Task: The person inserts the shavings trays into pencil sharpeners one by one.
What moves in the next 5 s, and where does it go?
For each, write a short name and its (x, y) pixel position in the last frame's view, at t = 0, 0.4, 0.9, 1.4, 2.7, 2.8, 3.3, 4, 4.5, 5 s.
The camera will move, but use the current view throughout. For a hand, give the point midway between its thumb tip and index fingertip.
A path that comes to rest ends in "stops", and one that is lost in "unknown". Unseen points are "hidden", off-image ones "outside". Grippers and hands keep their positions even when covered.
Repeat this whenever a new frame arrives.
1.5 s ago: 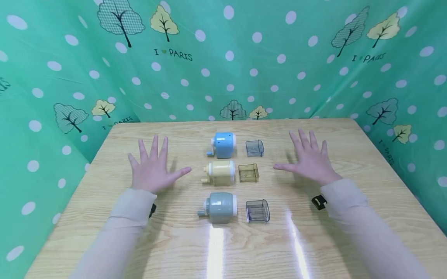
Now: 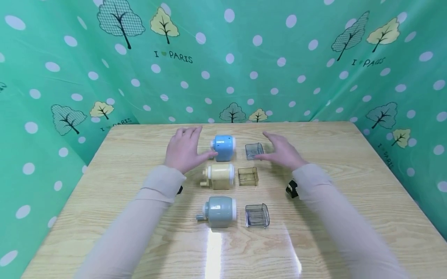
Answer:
clear blue-gray shavings tray: (254, 151) (254, 151) (254, 151) (255, 151) (254, 151) (254, 151) (250, 151) (243, 153) (241, 153) (239, 153)
left hand: (206, 140) (210, 143) (217, 142) (223, 144) (224, 145) stops
right hand: (257, 144) (253, 148) (253, 150) (253, 150) (252, 150) (253, 151) (249, 151) (240, 153) (238, 153) (236, 153)

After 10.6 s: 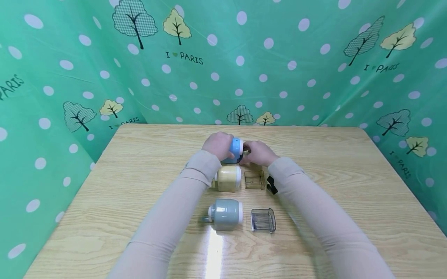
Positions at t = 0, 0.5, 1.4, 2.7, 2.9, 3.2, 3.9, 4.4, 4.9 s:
left hand: (231, 150) (230, 150) (231, 149) (237, 148) (237, 150) (238, 154) (239, 162) (236, 167) (234, 172)
right hand: (238, 156) (235, 155) (235, 156) (246, 153) (246, 155) (247, 160) (253, 174) (256, 179) (256, 181)

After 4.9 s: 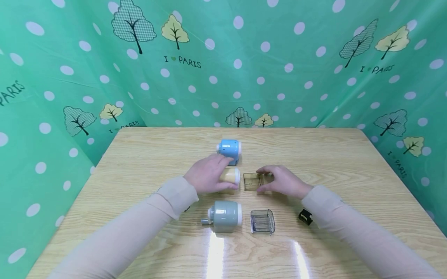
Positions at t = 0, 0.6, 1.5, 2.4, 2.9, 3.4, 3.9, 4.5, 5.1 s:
clear amber shavings tray: (254, 181) (253, 181) (253, 182) (249, 182) (247, 183) (246, 184) stops
left hand: (232, 173) (232, 180) stops
right hand: (255, 182) (255, 183) (254, 183) (251, 183) (247, 185) (245, 185) (242, 185) stops

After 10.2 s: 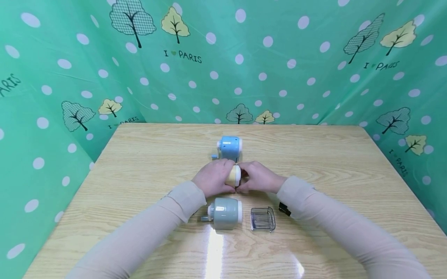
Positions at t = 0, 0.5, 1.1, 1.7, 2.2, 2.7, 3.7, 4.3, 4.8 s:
left hand: (232, 181) (233, 181) (232, 178) (236, 182) (239, 199) (238, 208) (238, 215) stops
right hand: (232, 183) (231, 183) (233, 180) (239, 179) (247, 194) (258, 209) (262, 222) stops

